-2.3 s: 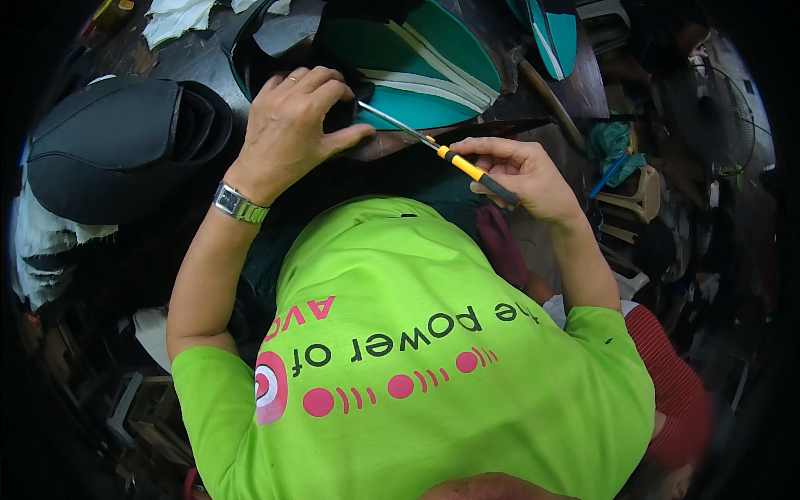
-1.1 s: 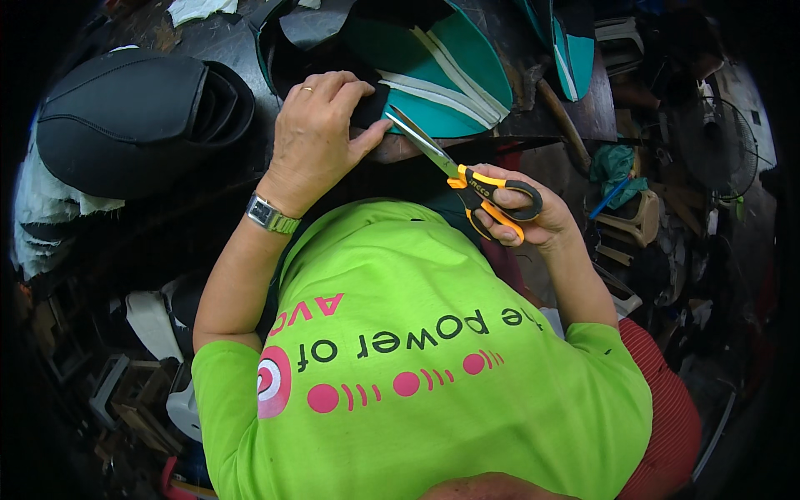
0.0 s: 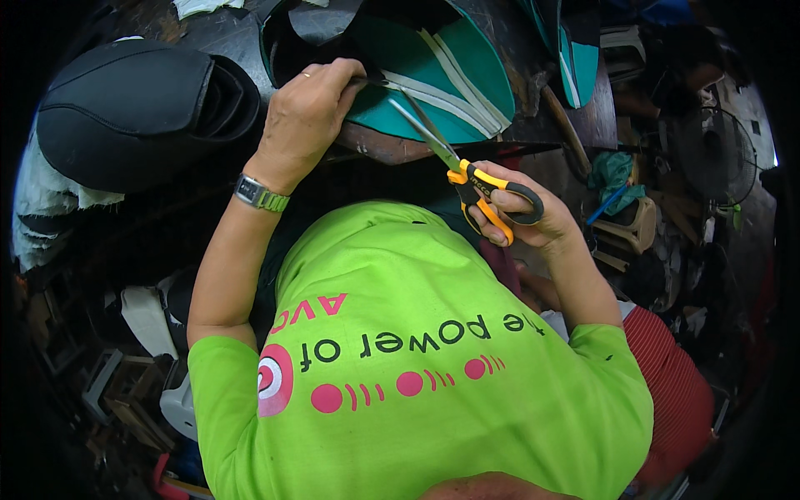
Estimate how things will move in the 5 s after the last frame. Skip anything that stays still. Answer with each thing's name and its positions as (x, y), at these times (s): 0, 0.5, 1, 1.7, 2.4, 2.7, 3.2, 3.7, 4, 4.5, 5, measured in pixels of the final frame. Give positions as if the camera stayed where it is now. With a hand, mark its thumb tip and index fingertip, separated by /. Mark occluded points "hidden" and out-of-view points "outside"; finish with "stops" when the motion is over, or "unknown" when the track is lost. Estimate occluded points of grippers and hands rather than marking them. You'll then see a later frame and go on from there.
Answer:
yellow and black scissors: (464, 171) (465, 151) (456, 152) (460, 160) (487, 37) (486, 37) (453, 31) (446, 34) (441, 35) (452, 39) (505, 132)
teal and black shoe upper: (394, 72) (399, 76) (399, 78) (397, 74) (397, 103) (393, 107) (386, 114) (392, 121) (391, 125) (392, 125) (403, 110)
left hand: (358, 86)/(358, 73) (355, 121)/(365, 103) (357, 128)/(366, 111) (368, 127)/(373, 111) (442, 43)/(472, 35) (440, 49)/(454, 40) (407, 70)/(412, 54) (403, 77)/(414, 68) (396, 88)/(399, 79) (400, 78)/(408, 73) (410, 44)/(418, 41)
right hand: (488, 196)/(459, 177) (497, 168)/(468, 164) (482, 171)/(457, 160) (477, 195)/(463, 163) (469, 77)/(484, 36) (466, 79)/(478, 36) (450, 69)/(462, 34) (448, 70)/(453, 36) (443, 71)/(447, 37) (444, 71)/(459, 33) (508, 167)/(515, 116)

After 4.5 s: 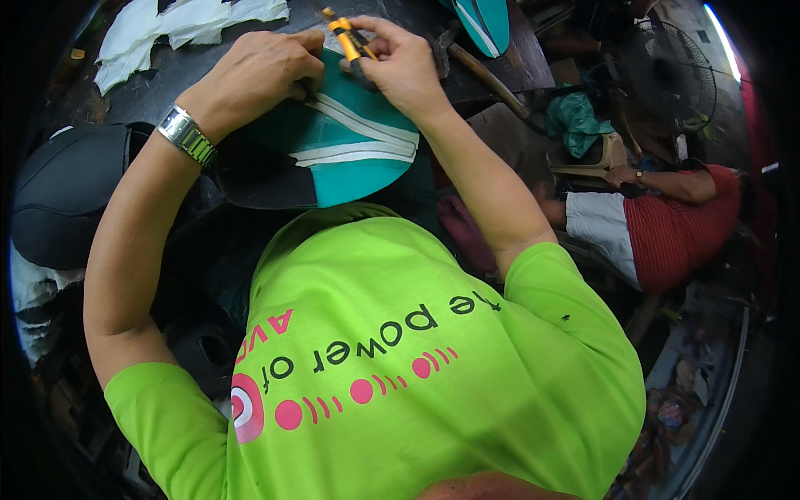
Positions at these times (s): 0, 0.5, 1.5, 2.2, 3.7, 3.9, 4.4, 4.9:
yellow and black scissors: (341, 30) (398, 96) (386, 101) outside hidden outside stops
teal and black shoe upper: (319, 131) (325, 114) (323, 119) (344, 95) stops
white lining with black tongue: hidden hidden hidden outside outside outside outside (347, 168)
left hand: (301, 85)/(307, 77) (301, 49)/(309, 44) (316, 58)/(326, 49) (292, 16)/outside (228, 19)/(200, 7) (220, 26)/(176, 24) (253, 44)/(220, 5) (221, 105)/(242, 95)
right hand: (343, 64)/(348, 23) (434, 135)/(426, 82) (421, 141)/(405, 100) (395, 17)/outside (229, 1)/(217, 1) outside outside (418, 117)/(394, 69)

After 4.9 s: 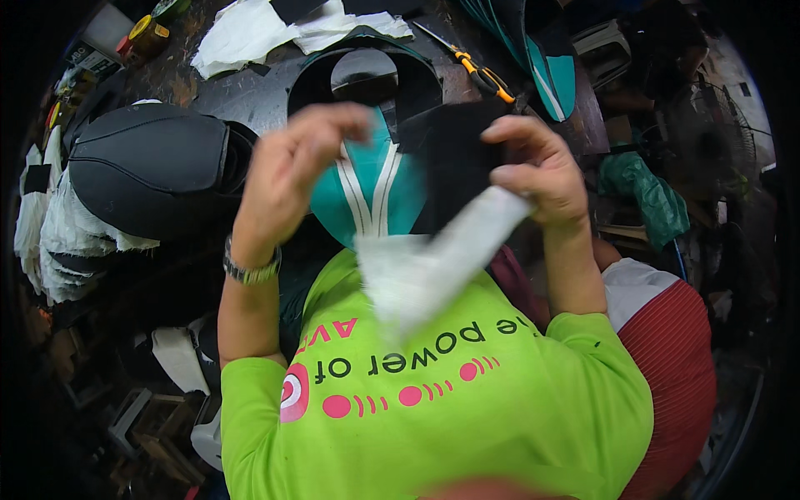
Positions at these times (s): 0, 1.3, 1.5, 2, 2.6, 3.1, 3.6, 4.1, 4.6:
teal and black shoe upper: (366, 131) (370, 103) (372, 99) (373, 97) (374, 103) (367, 94) (312, 146) (336, 107) (345, 111)
white lining with black tongue: (444, 219) (376, 154) (379, 154) (381, 153) (383, 160) (382, 154) (313, 279) (357, 169) (356, 176)
left hand: (336, 135)/(350, 127) (341, 132)/(337, 99) (339, 133)/(336, 96) (335, 139)/(341, 126) (352, 146)/(365, 119) (378, 109)/(380, 83) (261, 105)/(315, 56) (381, 119)/(360, 94) (389, 137)/(376, 98)
right hand: (501, 181)/(486, 134) (422, 133)/(404, 113) (425, 132)/(410, 112) (420, 125)/(405, 107) (414, 137)/(409, 102) (413, 143)/(407, 129) (323, 244)/(294, 179) (411, 123)/(411, 79) (432, 113)/(432, 85)

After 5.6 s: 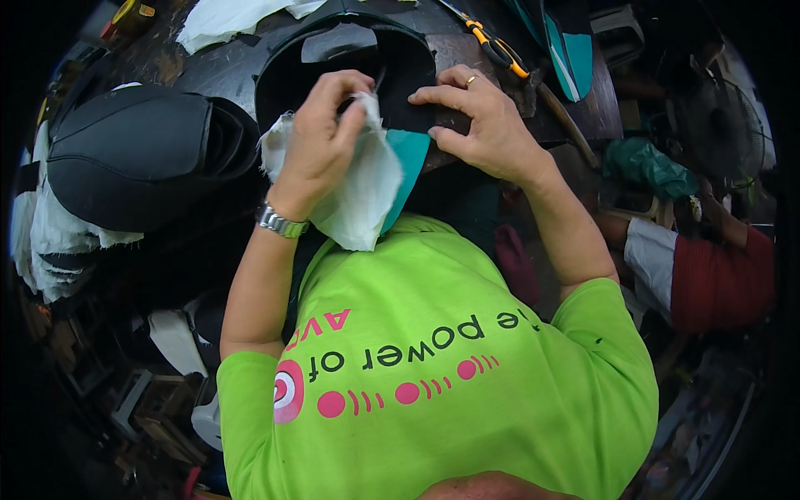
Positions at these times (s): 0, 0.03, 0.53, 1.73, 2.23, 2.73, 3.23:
teal and black shoe upper: (362, 106) (363, 106) (352, 100) (358, 103) (381, 92) (359, 110) (373, 141)
white lining with black tongue: (350, 162) (340, 162) (347, 168) (377, 167) (373, 160) (410, 147) (397, 175)
left hand: (370, 105)/(372, 91) (364, 104)/(367, 89) (364, 116)/(367, 100) (381, 121)/(393, 71) (377, 50)/(416, 29) (338, 28)/(372, 8) (366, 63)/(422, 57)
right hand: (437, 130)/(414, 97) (437, 131)/(416, 100) (420, 129)/(415, 118) (414, 92)/(407, 80) (420, 100)/(440, 82) (445, 118)/(435, 107) (413, 182)/(406, 169)

